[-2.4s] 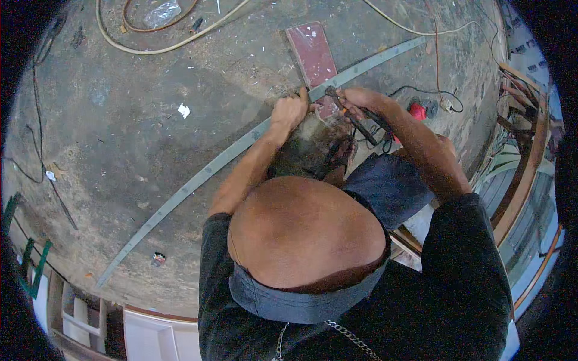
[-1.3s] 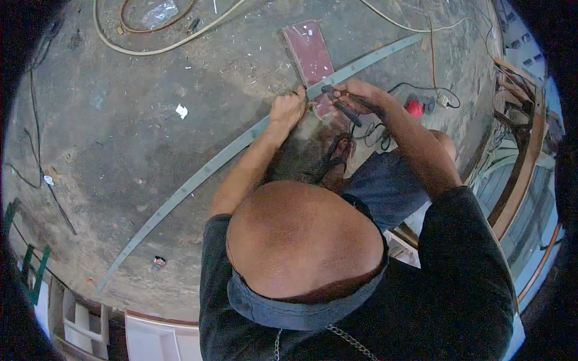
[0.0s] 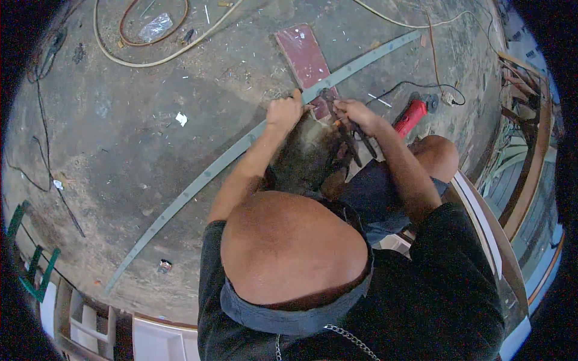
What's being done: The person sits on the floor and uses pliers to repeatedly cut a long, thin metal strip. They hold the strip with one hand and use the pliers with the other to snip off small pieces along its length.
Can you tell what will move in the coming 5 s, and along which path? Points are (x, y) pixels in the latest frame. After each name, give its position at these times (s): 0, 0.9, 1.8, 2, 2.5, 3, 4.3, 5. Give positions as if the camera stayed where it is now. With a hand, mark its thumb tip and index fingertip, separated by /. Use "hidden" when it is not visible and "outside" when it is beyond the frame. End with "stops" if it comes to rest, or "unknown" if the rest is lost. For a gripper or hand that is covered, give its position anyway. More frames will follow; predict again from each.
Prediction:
black pliers with orange bands: (345, 126) (354, 107) (355, 108) (353, 113) (351, 111) (352, 108) (355, 128) (341, 131)
right hand: (334, 99)/(334, 112) (342, 100)/(343, 106) (350, 105)/(337, 99) (356, 115)/(339, 105) (357, 113)/(338, 104) (354, 112)/(338, 105) (352, 114)/(350, 116) (336, 120)/(328, 121)

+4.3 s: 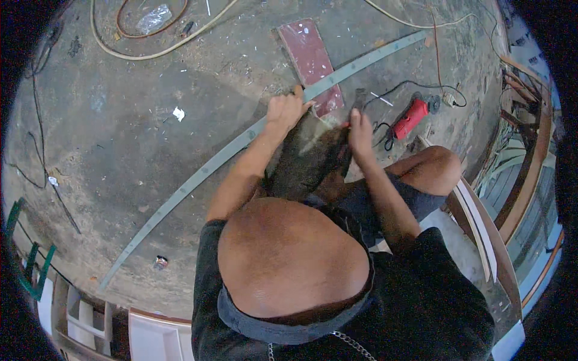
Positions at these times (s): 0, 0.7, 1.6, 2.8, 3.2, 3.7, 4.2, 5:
black pliers with orange bands: (355, 126) (341, 130) (350, 108) (349, 110) (334, 117) (352, 111) (351, 104) (334, 120)
left hand: (313, 103)/(294, 93) (302, 108)/(292, 97) (303, 108)/(294, 97) (309, 98)/(301, 102) stops
right hand: (352, 112)/(350, 114) (337, 119)/(328, 119) (343, 100)/(336, 105) (333, 97)/(342, 106) (322, 105)/(329, 105) (335, 96)/(338, 107) (333, 91)/(341, 101) (322, 103)/(329, 103)

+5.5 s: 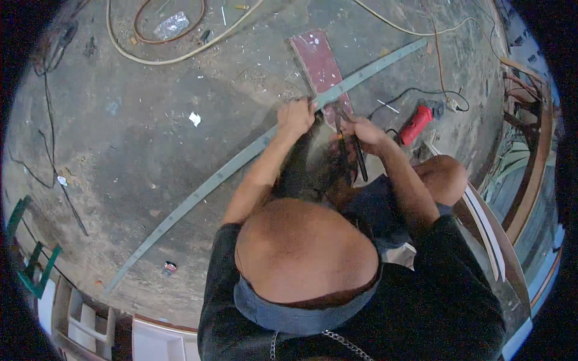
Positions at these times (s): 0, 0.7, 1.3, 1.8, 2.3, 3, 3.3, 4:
long grey-green metal strip: (270, 135) (290, 109) (290, 109) (290, 109) (285, 117) (267, 138) stops
black pliers with orange bands: (349, 137) (482, 146) (440, 94) (433, 94) (418, 159) (316, 132) (327, 122) (328, 128)
left hand: (313, 104)/(303, 104) (466, 249)/(467, 232) (328, 100)/(310, 90) (367, 70)/(362, 41) (375, 74)/(374, 56) stops
right hand: (342, 119)/(338, 123) (501, 147)/(500, 133) (452, 90)/(453, 79) (440, 100)/(433, 78) (415, 154)/(405, 139) (315, 123)/(308, 125) (330, 110)/(321, 115) (329, 119)/(318, 122)

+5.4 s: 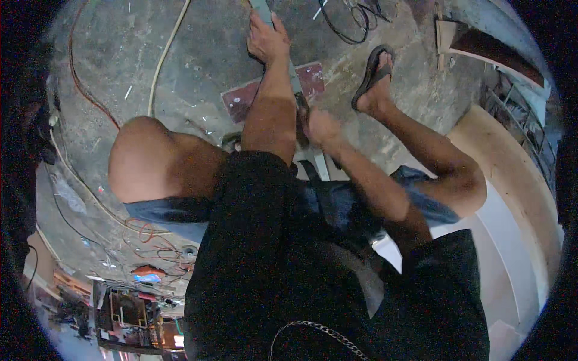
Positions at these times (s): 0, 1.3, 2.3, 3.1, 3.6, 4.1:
long grey-green metal strip: (315, 152) (312, 158) (310, 137) (311, 136) (307, 134) (309, 141)
black pliers with orange bands: (309, 126) (319, 118) (330, 114) (319, 109) (321, 108) (316, 118)
right hand: (300, 112)/(311, 117) (310, 107)/(312, 106) (323, 108)/(325, 112) (302, 100)/(309, 109) (309, 105)/(313, 115) (311, 120)/(317, 117)

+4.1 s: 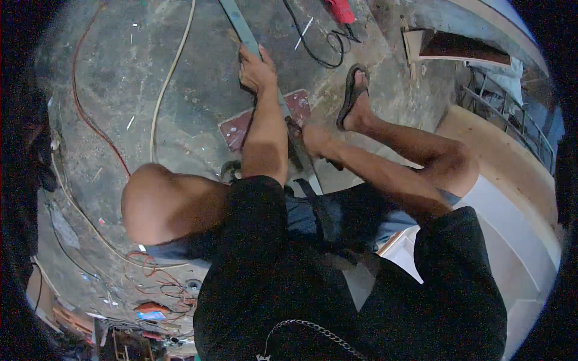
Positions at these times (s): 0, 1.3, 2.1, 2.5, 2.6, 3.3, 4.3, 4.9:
black pliers with orange bands: (309, 142) (313, 140) (341, 132) (328, 142) (321, 144) (318, 146) (310, 127) (308, 144)
left hand: (262, 49)/(242, 48) (265, 47)/(243, 48) (253, 30)/(226, 25) (268, 70)/(249, 71) (267, 71)/(249, 71) (270, 68)/(255, 70) (265, 52)/(245, 55) (266, 58)/(245, 58)
right hand: (305, 144)/(310, 140) (307, 138)/(309, 139) (338, 129)/(333, 133) (331, 146)/(317, 144) (329, 150)/(314, 148) (317, 147)/(315, 149) (294, 124)/(305, 135) (296, 136)/(303, 139)

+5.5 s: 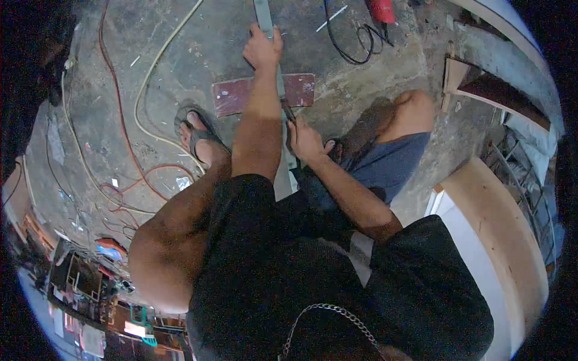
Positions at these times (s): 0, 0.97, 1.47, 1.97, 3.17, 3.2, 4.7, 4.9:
long grey-green metal strip: (289, 153) (285, 137) (283, 130) (285, 129) (284, 135) stops
black pliers with orange bands: (295, 129) (307, 120) (301, 113) (298, 101) (290, 119) (288, 120) (296, 111) (292, 112)
left hand: (278, 29)/(257, 26) (275, 21)/(259, 17) (274, 25)/(262, 20) (277, 27)/(266, 20) (263, 18)/(261, 18) stops
right hand: (293, 125)/(300, 122) (310, 128)/(296, 124) (296, 112)/(290, 114) (279, 95)/(289, 106) (289, 118)/(295, 113) (287, 120)/(294, 114) (293, 112)/(285, 110) (298, 114)/(291, 113)

